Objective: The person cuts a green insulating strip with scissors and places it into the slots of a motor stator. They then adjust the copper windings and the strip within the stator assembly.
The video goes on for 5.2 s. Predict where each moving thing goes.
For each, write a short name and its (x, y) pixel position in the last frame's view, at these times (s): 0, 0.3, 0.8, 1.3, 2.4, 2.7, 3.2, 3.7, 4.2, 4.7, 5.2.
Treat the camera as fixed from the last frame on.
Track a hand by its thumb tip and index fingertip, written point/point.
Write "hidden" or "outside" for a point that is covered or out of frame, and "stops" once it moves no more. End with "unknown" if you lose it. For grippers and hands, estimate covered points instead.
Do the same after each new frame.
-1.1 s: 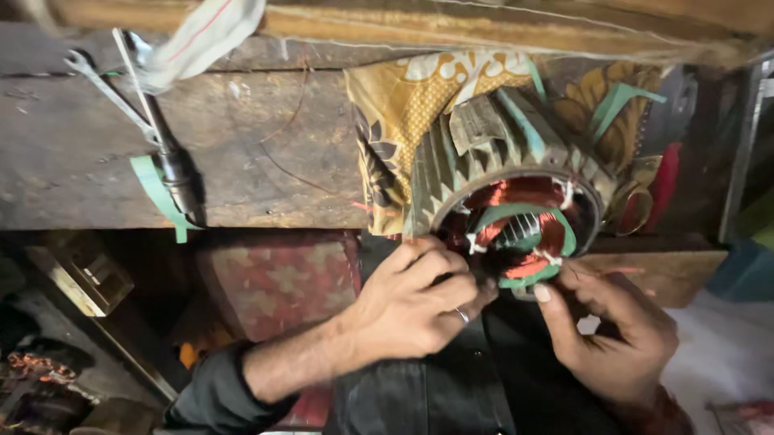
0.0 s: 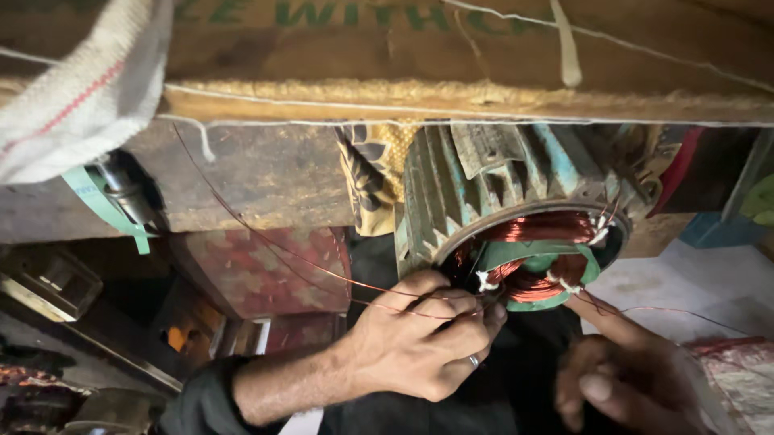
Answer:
motor stator with copper windings: (520, 224) (523, 226) (525, 232) (522, 214) (548, 236) (554, 235) (552, 224) (544, 216) (555, 238) (556, 268) (557, 256)
green insulating strip: (536, 303) (536, 305) (539, 310) (530, 303) (533, 322) (528, 316) (529, 312) (527, 302) (537, 309) (534, 319) (535, 322)
left hand: (474, 340)/(496, 309) (472, 341)/(498, 311) (473, 345)/(495, 321) (472, 355)/(477, 336) (467, 344)/(504, 324) (451, 344)/(482, 319) (450, 326)/(507, 315) (445, 332)/(502, 307) (457, 322)/(496, 314) (489, 325)/(479, 312) (481, 296)/(472, 292)
right hand: (595, 378)/(578, 293) (590, 401)/(563, 291) (613, 391)/(581, 295) (595, 388)/(553, 344) (544, 319)/(555, 318) (544, 320)/(541, 308) (556, 325)/(539, 312) (549, 323)/(525, 306) (547, 326)/(507, 311) (542, 333)/(499, 318) (541, 341)/(503, 317)

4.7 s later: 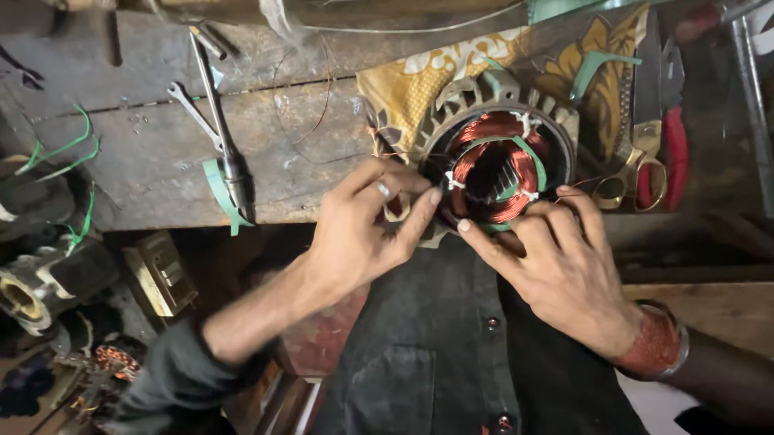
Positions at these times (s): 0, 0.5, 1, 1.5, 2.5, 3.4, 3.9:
left hand: (438, 197)/(430, 186) (436, 182)/(431, 185) (434, 190)/(427, 209) (439, 168)/(421, 190) (408, 237)/(404, 215) (436, 223)/(442, 206) (441, 228)/(439, 207)
right hand: (512, 248)/(463, 221) (509, 252)/(464, 216) (500, 253)/(466, 215) (504, 254)/(469, 220) (512, 265)/(460, 229) (514, 253)/(471, 212) (509, 253)/(469, 218)

